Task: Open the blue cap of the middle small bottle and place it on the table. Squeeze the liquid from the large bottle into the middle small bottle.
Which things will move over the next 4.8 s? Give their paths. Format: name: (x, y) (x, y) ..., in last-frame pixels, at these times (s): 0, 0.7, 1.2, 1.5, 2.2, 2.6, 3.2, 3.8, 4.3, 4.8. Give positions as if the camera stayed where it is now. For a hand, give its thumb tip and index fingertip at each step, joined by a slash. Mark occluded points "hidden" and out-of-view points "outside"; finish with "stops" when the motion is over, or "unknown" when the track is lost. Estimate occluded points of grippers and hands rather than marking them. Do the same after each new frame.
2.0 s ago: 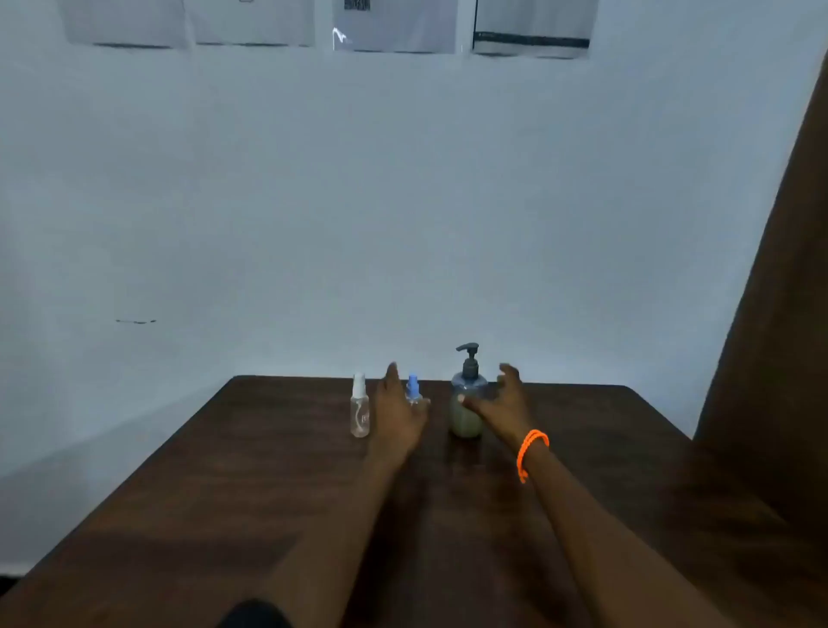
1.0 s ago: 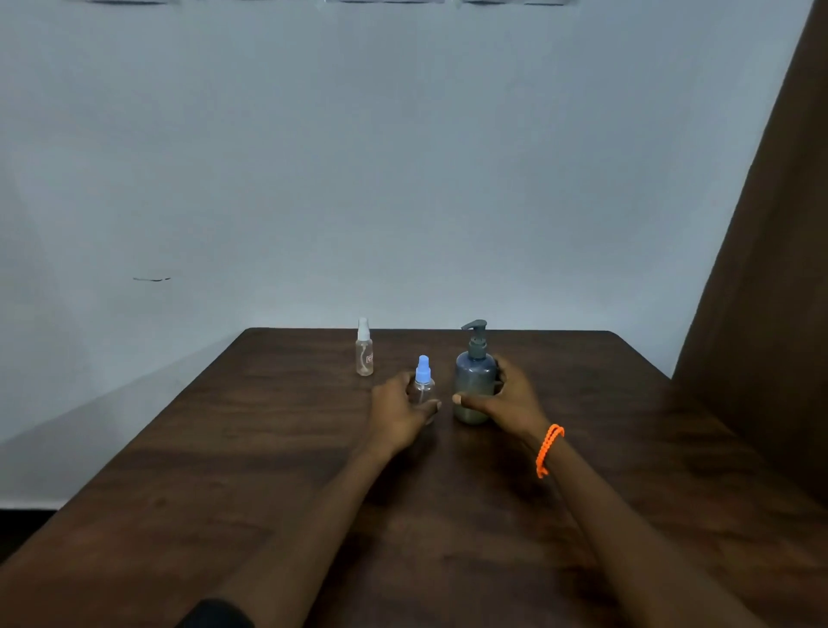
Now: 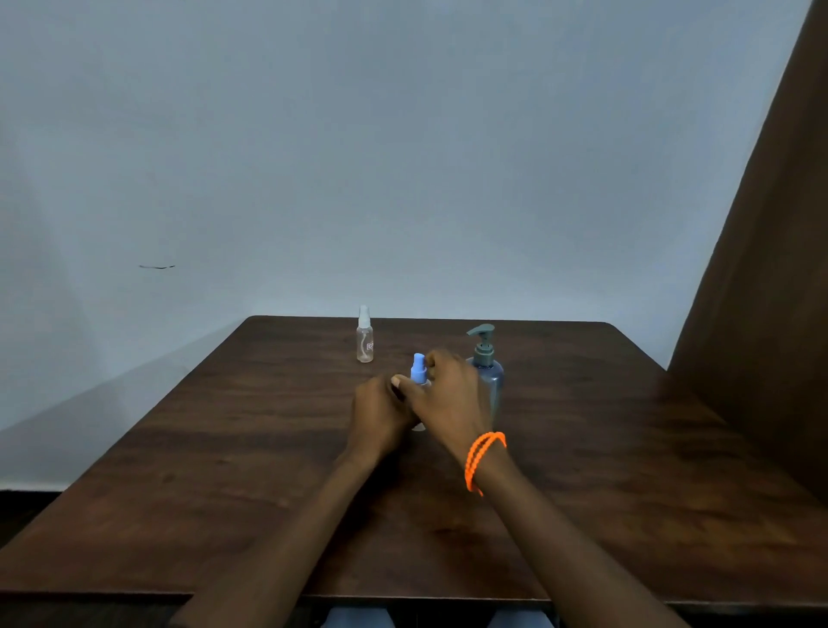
small clear plastic bottle: (418, 417) (406, 414) (407, 411) (406, 409) (410, 404) (408, 400) (414, 400) (434, 372) (436, 371) (442, 372)
blue spray cap: (418, 368) (404, 371) (406, 369) (405, 370) (463, 326) (491, 304) (516, 385) stops
large pump dispenser bottle: (488, 383) (488, 383) (488, 383) (488, 383) (488, 383) (488, 383) (488, 383) (472, 388) (470, 390) (480, 391)
left hand: (416, 397)/(407, 410) (425, 416)/(393, 409) (427, 414)/(400, 403) (425, 411)/(397, 403) (430, 410)/(401, 399) (428, 411)/(402, 397) (435, 408)/(410, 394) (456, 379)/(446, 356) (458, 377)/(442, 345) (463, 382)/(451, 347)
right hand: (402, 375)/(428, 380) (403, 384)/(408, 367) (402, 377)/(397, 348) (416, 376)/(398, 362) (412, 373)/(412, 363) (481, 313)/(476, 305) (488, 314)/(460, 350) (461, 313)/(452, 359) (450, 315)/(452, 362) (458, 318)/(465, 366)

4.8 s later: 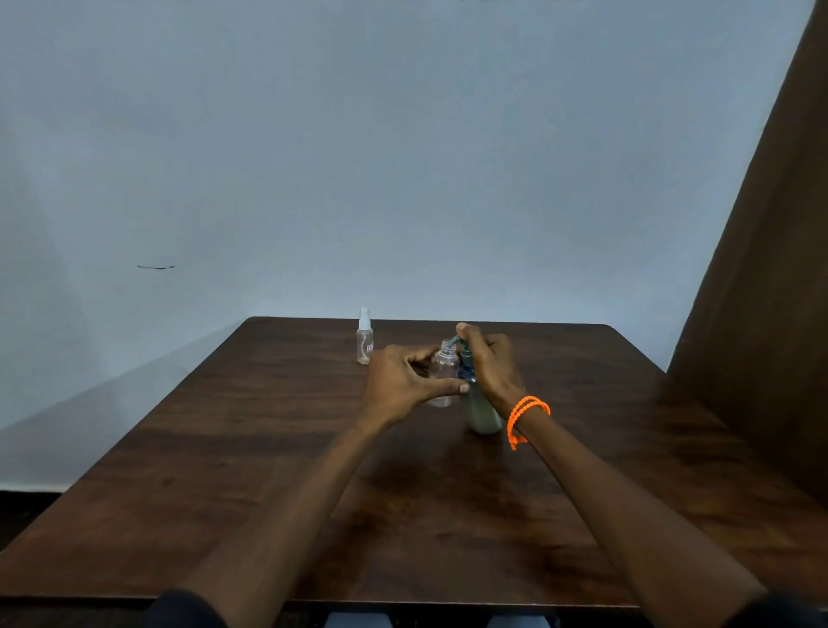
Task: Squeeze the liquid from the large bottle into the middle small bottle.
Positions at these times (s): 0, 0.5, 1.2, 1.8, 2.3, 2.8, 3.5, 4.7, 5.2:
left hand: (464, 385)/(452, 350) (467, 384)/(456, 348) (469, 381)/(454, 353) (469, 381)/(457, 353) (467, 380)/(455, 353) (467, 378)/(446, 358) (459, 386)/(441, 362) (458, 393)/(443, 368) (460, 389)/(445, 373)

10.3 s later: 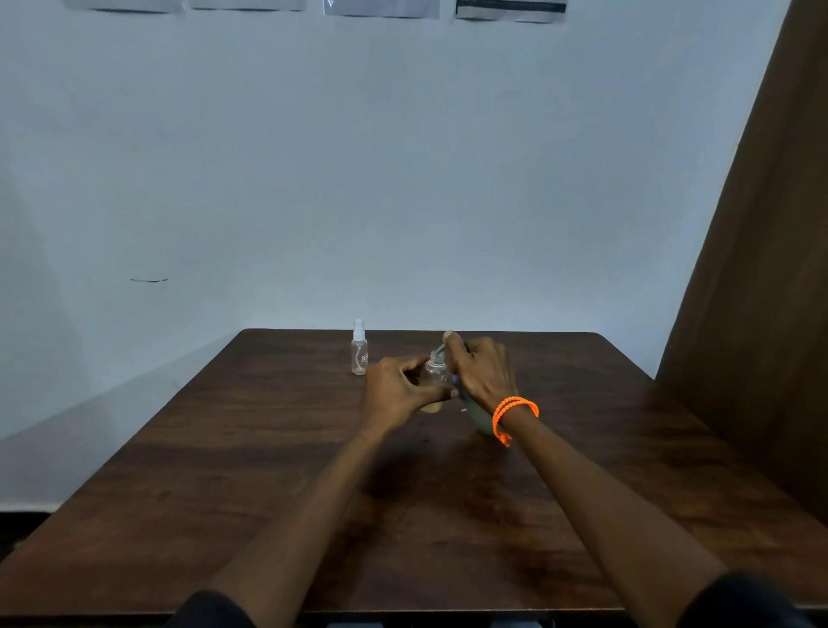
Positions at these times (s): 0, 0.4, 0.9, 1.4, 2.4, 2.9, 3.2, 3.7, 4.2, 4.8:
left hand: (456, 388)/(440, 373) (457, 390)/(443, 373) (455, 390)/(441, 378) (459, 388)/(443, 367) (456, 384)/(436, 377) (454, 389)/(444, 371) (460, 382)/(448, 358) (463, 384)/(453, 358) (456, 385)/(445, 371) (448, 395)/(430, 383)
right hand: (451, 332)/(465, 373) (456, 335)/(466, 372) (449, 332)/(463, 374) (457, 334)/(468, 370) (452, 326)/(467, 368) (455, 337)/(461, 370) (453, 328)/(446, 357) (451, 322)/(447, 366) (451, 329)/(454, 365) (439, 341)/(450, 354)

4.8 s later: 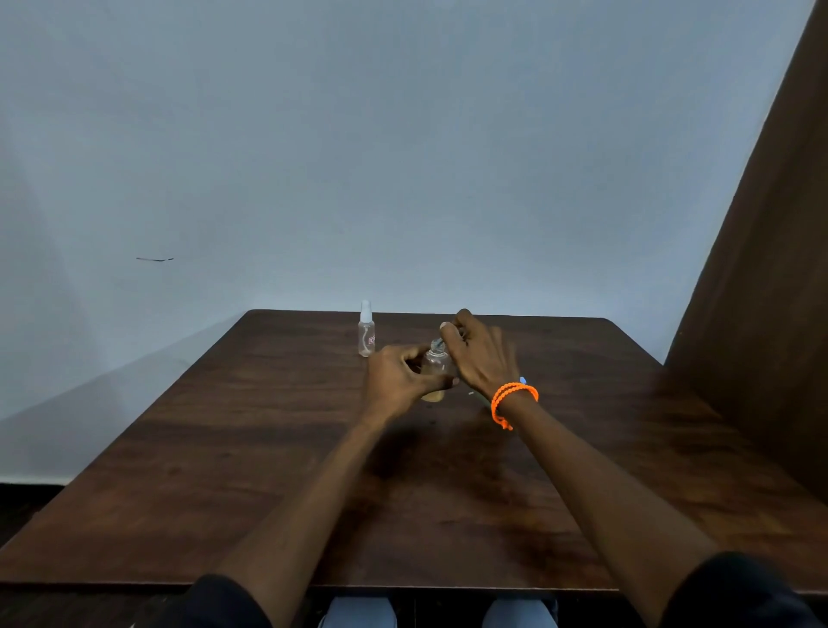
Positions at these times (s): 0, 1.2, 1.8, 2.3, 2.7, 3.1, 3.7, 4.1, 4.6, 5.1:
small clear plastic bottle: (436, 373) (430, 398) stops
large pump dispenser bottle: (479, 392) (526, 386) (528, 386) (526, 386) (528, 386) (528, 387) (527, 386) (527, 386) (526, 384) (433, 364)
left hand: (457, 378)/(439, 366) (453, 402)/(440, 374) (453, 406)/(435, 379) stops
right hand: (448, 324)/(458, 337) (438, 346)/(449, 360) (435, 344)/(451, 357) (440, 343)/(452, 363) (444, 339)/(458, 362) (446, 339)/(459, 362) (442, 338)/(452, 358) (443, 339)/(455, 361) (445, 339)/(456, 361) (439, 339)/(449, 357)

